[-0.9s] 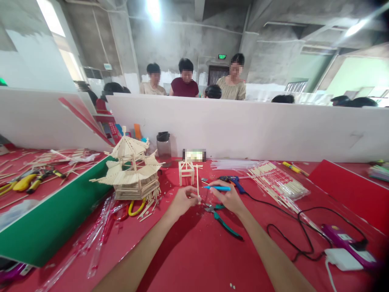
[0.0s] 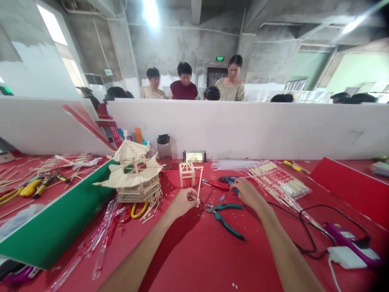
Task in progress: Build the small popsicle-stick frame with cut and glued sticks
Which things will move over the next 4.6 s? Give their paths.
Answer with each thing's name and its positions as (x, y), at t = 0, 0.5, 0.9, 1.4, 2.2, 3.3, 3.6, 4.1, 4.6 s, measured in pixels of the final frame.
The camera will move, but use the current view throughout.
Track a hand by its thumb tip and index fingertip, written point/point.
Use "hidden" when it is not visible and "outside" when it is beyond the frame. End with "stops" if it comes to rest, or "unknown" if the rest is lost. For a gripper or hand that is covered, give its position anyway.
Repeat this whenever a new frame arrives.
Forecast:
blue pen: (235, 191) (230, 192) (234, 196) (229, 198) (231, 196) (220, 194) (232, 197) hidden hidden
right hand: (240, 191)/(231, 191) (232, 194)/(230, 190) (236, 197)/(233, 195) (228, 198)/(224, 197) (228, 197)/(224, 195) (224, 194)/(218, 193) (239, 196)/(233, 198) (229, 196)/(223, 191) (231, 195)/(227, 192)

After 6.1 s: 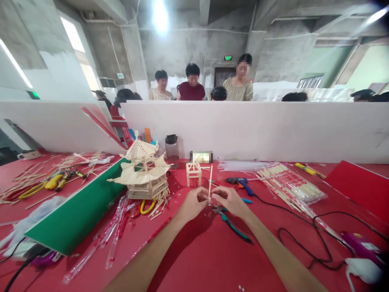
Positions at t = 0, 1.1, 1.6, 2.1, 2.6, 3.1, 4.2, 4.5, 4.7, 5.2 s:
right hand: (214, 195)/(211, 195) (211, 200)/(209, 198) stops

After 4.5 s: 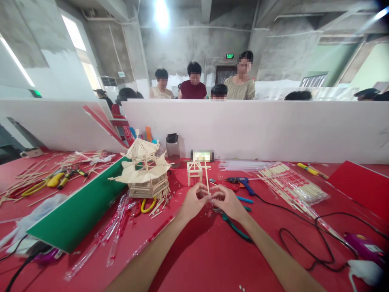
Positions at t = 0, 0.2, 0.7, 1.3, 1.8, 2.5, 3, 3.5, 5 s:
long wooden stick: (207, 180) (207, 180) (209, 182) (211, 182) (212, 184) (217, 189) (208, 189) (207, 182) (215, 178)
short wooden stick piece: (210, 197) (210, 197) (209, 200) (211, 200) (211, 203) (208, 206) (200, 206) stops
teal-handled cutting pliers: (227, 217) (227, 217) (227, 217) (227, 217) (227, 217) (227, 217) (227, 217) (228, 205) (224, 201)
left hand: (212, 197)/(208, 192) (212, 197)/(208, 192) (212, 199)/(208, 194) (214, 200)/(209, 192) (214, 202)/(209, 193) (211, 205)/(208, 200) (199, 202)/(200, 200) (205, 197)/(205, 192) (210, 197)/(212, 192)
right hand: (212, 201)/(210, 192) (212, 201)/(211, 192) (211, 200)/(211, 198) (214, 193)/(212, 193) (213, 196)/(212, 193) (214, 192)/(215, 194) (229, 205)/(228, 195) (231, 213)/(230, 206) (225, 209)/(221, 200)

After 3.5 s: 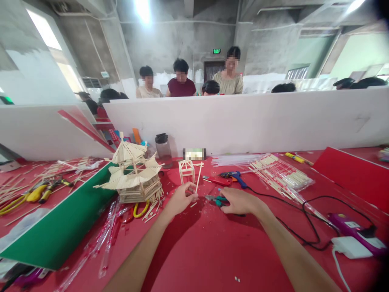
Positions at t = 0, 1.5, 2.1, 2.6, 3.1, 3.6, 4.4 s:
long wooden stick: (198, 180) (206, 175) stops
teal-handled cutting pliers: (220, 201) (215, 197) (215, 197) (214, 198) stops
right hand: (224, 208)/(223, 201) (217, 206)/(213, 196) (217, 206)/(210, 196) stops

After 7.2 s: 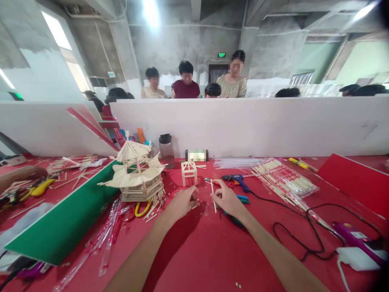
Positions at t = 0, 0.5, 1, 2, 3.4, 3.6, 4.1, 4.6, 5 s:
long wooden stick: (213, 196) (208, 210) stops
left hand: (197, 203)/(199, 198) (194, 207)/(195, 208) (199, 194)/(200, 196) (207, 199)/(208, 194) (206, 204)/(210, 193) (206, 204)/(209, 194) (206, 201)/(207, 191) stops
right hand: (212, 194)/(212, 182) (209, 199)/(206, 193) (205, 195)/(204, 194) (206, 194)/(208, 190) stops

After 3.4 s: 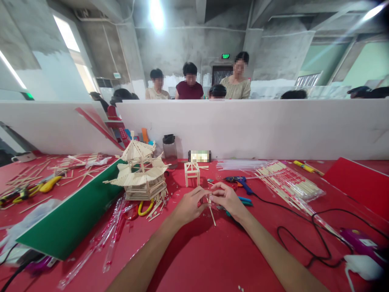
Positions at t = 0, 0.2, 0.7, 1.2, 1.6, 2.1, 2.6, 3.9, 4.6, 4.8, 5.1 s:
short wooden stick piece: (210, 200) (210, 200) (209, 196) (210, 198) (210, 197) (206, 205) (200, 215) stops
short wooden stick piece: (208, 200) (208, 200) (208, 196) (208, 198) (208, 197) (200, 188) (199, 190) (200, 187) (203, 187) stops
blue hot glue gun: (238, 180) (238, 180) (238, 180) (238, 180) (238, 180) (238, 180) (238, 180) (236, 174) (227, 183) stops
left hand: (209, 205)/(213, 194) (209, 204)/(212, 195) (209, 202)/(211, 192) (210, 204)/(212, 194) (210, 201)/(212, 193) (202, 191)/(203, 187) (202, 190)/(200, 189) (202, 189)/(202, 190) stops
right hand: (210, 197)/(213, 190) (210, 197)/(212, 191) (212, 196)/(212, 188) (211, 196)/(212, 190) (210, 195)/(213, 191) (206, 204)/(206, 201) (216, 193)/(215, 194) (236, 181)/(237, 187) (228, 185)/(229, 193) stops

